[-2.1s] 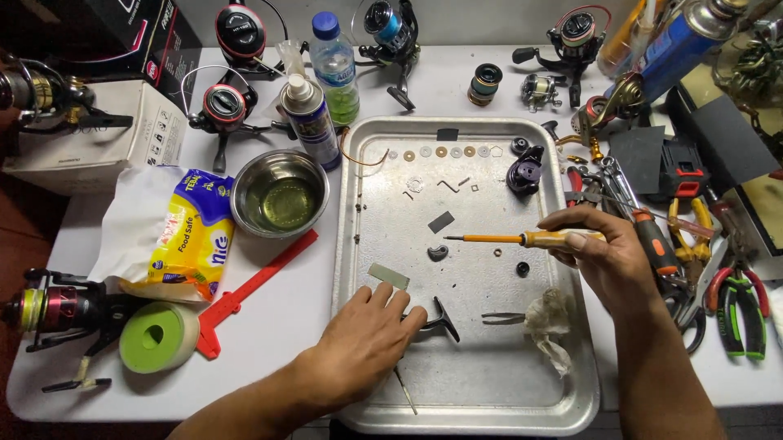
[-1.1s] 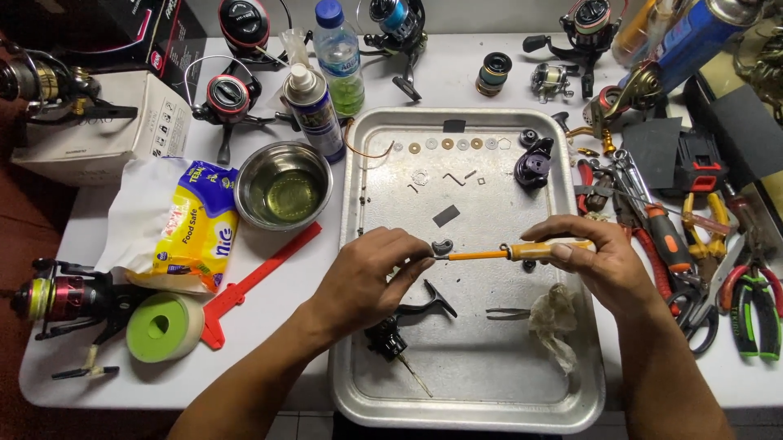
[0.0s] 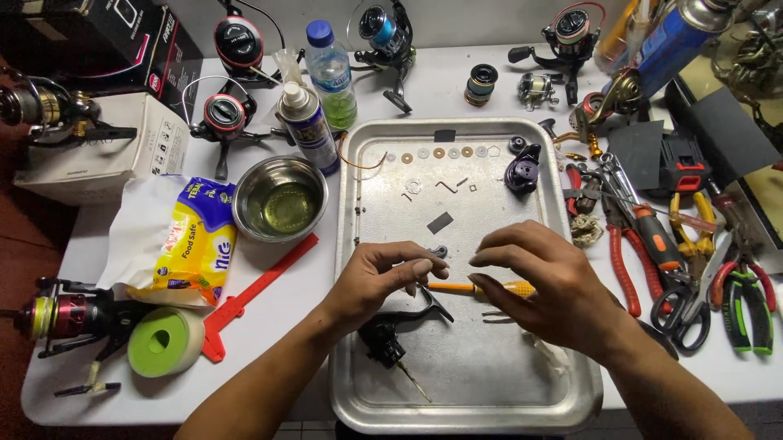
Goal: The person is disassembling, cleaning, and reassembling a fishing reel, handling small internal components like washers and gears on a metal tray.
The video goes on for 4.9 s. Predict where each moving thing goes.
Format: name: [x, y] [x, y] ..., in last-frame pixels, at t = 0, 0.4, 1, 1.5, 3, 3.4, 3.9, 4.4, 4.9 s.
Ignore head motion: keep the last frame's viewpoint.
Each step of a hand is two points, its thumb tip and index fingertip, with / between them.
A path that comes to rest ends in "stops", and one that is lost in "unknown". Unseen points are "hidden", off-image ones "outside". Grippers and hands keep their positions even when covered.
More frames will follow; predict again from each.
small dark sandpaper strip: [439, 222] [439, 222] [439, 222] [441, 220] [460, 240] stops
left hand: [431, 262]/[445, 262] [420, 248]/[433, 247] [426, 256]/[439, 239] [423, 257]/[439, 224] [448, 283]/[459, 256] [451, 289]/[466, 260] [448, 289]/[463, 262] [448, 286]/[464, 257] [454, 290]/[469, 260]
right hand: [474, 275]/[469, 264] [434, 250]/[423, 251] [441, 243]/[435, 243] [485, 202]/[492, 206] [474, 241]/[480, 233] [471, 246]/[478, 242] [477, 231]/[489, 230] [469, 242]/[477, 235] [471, 242]/[480, 241]

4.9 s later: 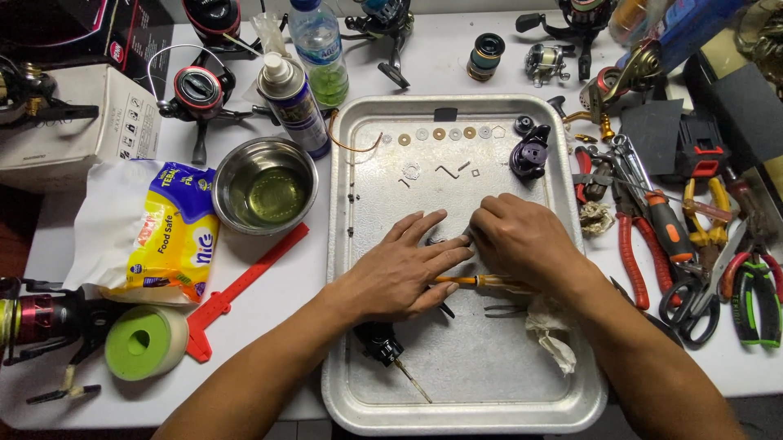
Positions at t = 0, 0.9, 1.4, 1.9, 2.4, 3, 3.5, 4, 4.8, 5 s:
left hand: [456, 286]/[472, 253] [454, 289]/[474, 253] [451, 289]/[458, 263] [447, 289]/[456, 266] [446, 289]/[457, 264] [448, 289]/[460, 260] [450, 291]/[470, 254] [455, 290]/[470, 249] stops

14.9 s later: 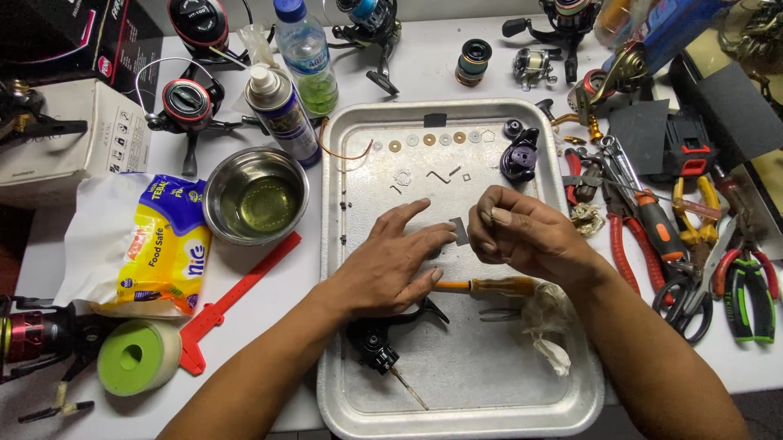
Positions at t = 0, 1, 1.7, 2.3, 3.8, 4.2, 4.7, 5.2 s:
right hand: [492, 210]/[484, 217] [467, 231]/[473, 226] [464, 231]/[470, 226] [466, 227]/[474, 220] [458, 229]/[472, 227] [459, 223]/[473, 222] [477, 219]/[482, 212] [469, 232]/[474, 222]

